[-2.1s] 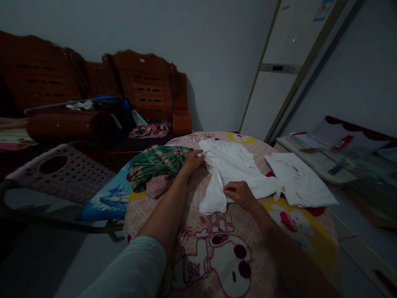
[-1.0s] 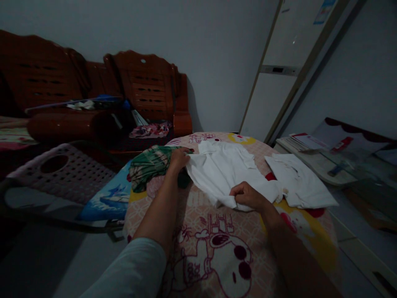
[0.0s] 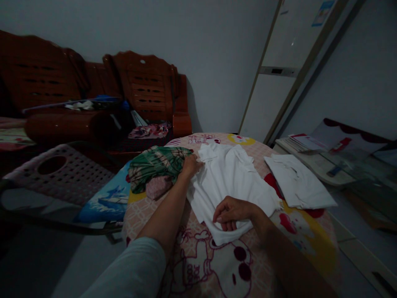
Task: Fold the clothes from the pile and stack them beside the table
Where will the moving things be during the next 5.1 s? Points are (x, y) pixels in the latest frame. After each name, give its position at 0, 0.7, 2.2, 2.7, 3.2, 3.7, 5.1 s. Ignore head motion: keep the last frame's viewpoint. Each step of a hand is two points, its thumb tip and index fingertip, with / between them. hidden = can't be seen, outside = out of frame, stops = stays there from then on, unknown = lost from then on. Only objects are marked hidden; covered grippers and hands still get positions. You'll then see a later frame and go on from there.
left hand: (202, 164)/(199, 161) (203, 164)/(200, 161) (195, 162)/(197, 160) (195, 162)/(197, 155) (197, 161)/(200, 153) (196, 160)/(194, 153) (203, 157)/(205, 142)
right hand: (217, 223)/(215, 225) (216, 222)/(214, 225) (244, 166)/(248, 162) unknown

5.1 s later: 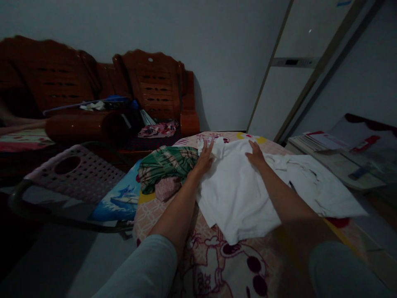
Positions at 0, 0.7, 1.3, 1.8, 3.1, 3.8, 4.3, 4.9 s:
white shirt: (237, 186) (240, 183) (243, 183) (242, 182) (252, 185) (252, 183) (256, 183) (256, 182)
left hand: (212, 157)/(214, 142) (205, 159)/(204, 159) (198, 188)/(194, 196) (190, 184)/(192, 181) (211, 163)/(215, 162) (209, 160)/(205, 152) (223, 153)/(227, 148) (225, 165)/(229, 155)

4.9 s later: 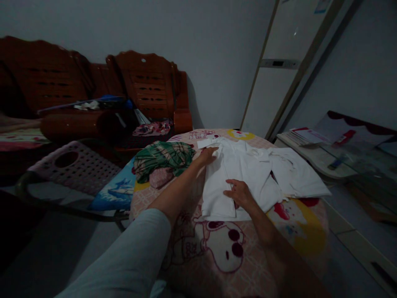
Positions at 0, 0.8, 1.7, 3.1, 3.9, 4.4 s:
left hand: (213, 158)/(218, 149) (210, 174)/(209, 163) (206, 166)/(207, 162) (210, 189)/(214, 181) (219, 195)/(221, 194) (218, 194)/(221, 194)
right hand: (225, 194)/(224, 182) (232, 204)/(225, 196) (205, 221)/(203, 220) (229, 218)/(229, 218) (208, 223)/(208, 216) (208, 217)/(208, 216)

